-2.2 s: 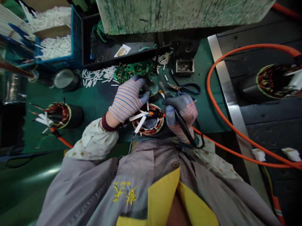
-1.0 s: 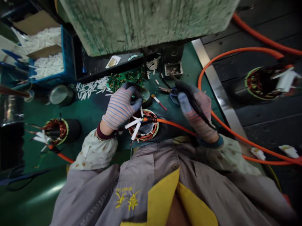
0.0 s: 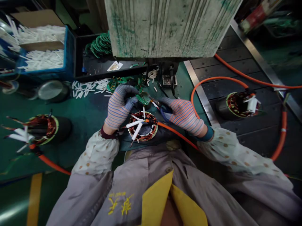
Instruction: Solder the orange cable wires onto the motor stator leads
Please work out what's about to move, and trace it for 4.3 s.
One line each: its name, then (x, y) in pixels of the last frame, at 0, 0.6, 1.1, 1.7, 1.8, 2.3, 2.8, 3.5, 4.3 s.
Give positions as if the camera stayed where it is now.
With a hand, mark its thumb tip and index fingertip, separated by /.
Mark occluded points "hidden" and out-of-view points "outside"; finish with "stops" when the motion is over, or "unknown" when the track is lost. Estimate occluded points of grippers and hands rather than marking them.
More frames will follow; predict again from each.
copper-wound stator with orange cable: (143, 127) (143, 127) (143, 127) (151, 132) (151, 132) (152, 133) (142, 127) stops
black soldering iron: (171, 73) (171, 73) (171, 73) (171, 73) (171, 73) (171, 73) (171, 73) (169, 93) (166, 122)
blue-handled scissors: (161, 108) (158, 109) (168, 105) stops
right hand: (161, 112)/(157, 102) (159, 112)/(154, 103) (169, 110)/(166, 100) (153, 137)/(146, 139) (156, 138)/(148, 140) (157, 140)/(146, 144) (147, 137)/(143, 139) unknown

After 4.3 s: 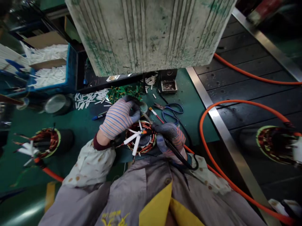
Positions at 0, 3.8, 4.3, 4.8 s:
copper-wound stator with orange cable: (141, 138) (281, 139) stops
black soldering iron: (163, 136) (172, 79) stops
left hand: (137, 111)/(135, 110) (119, 132)/(122, 128) (127, 104)/(123, 102) (128, 101)/(128, 105)
right hand: (157, 134)/(154, 131) (201, 75)/(195, 82) (200, 81)/(194, 84) (197, 80)/(193, 83)

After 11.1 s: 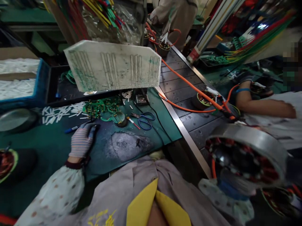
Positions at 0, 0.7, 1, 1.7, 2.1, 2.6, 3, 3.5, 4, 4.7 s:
copper-wound stator with orange cable: hidden (131, 149) (131, 148) (128, 151) (123, 150) (123, 150) (123, 150) (123, 150) (123, 150) (126, 150)
left hand: (95, 128)/(96, 126) (85, 120)/(89, 119) (121, 135)/(119, 137) (125, 135)/(128, 135) (113, 123)/(114, 122) (118, 126)/(117, 124) (121, 120)/(116, 123) (123, 123)/(117, 124) (125, 124)/(118, 125) (127, 139)/(123, 137)

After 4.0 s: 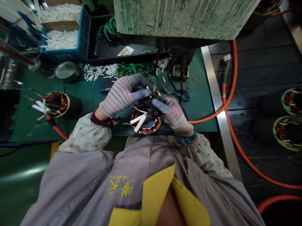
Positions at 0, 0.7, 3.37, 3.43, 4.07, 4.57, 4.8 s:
copper-wound stator with orange cable: (146, 120) (148, 121) (145, 115) (145, 115) (144, 115) (141, 115) (143, 113)
black soldering iron: (184, 63) (184, 63) (173, 122) (172, 122) (168, 124) (156, 100) (160, 96)
small red-handled brush: hidden (161, 96) (160, 90) stops
left hand: (159, 90)/(148, 91) (154, 110)/(149, 107) (151, 93)/(148, 91) (150, 93)/(148, 91) (146, 93)/(145, 92) (148, 90)/(145, 90) (147, 90)/(145, 90)
right hand: (149, 99)/(150, 109) (166, 103)/(164, 101) (159, 114)/(156, 111) (158, 115)/(156, 112) (154, 117)/(155, 116) (152, 104)/(147, 100) (155, 94)/(152, 86)

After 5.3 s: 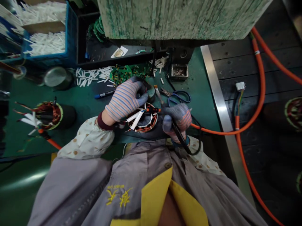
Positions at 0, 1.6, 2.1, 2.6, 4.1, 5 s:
black soldering iron: (173, 122) (169, 123) (158, 99) hidden (170, 122) (168, 119)
right hand: (160, 113)/(157, 108) (162, 117)/(155, 115) (152, 96)/(148, 89) unknown

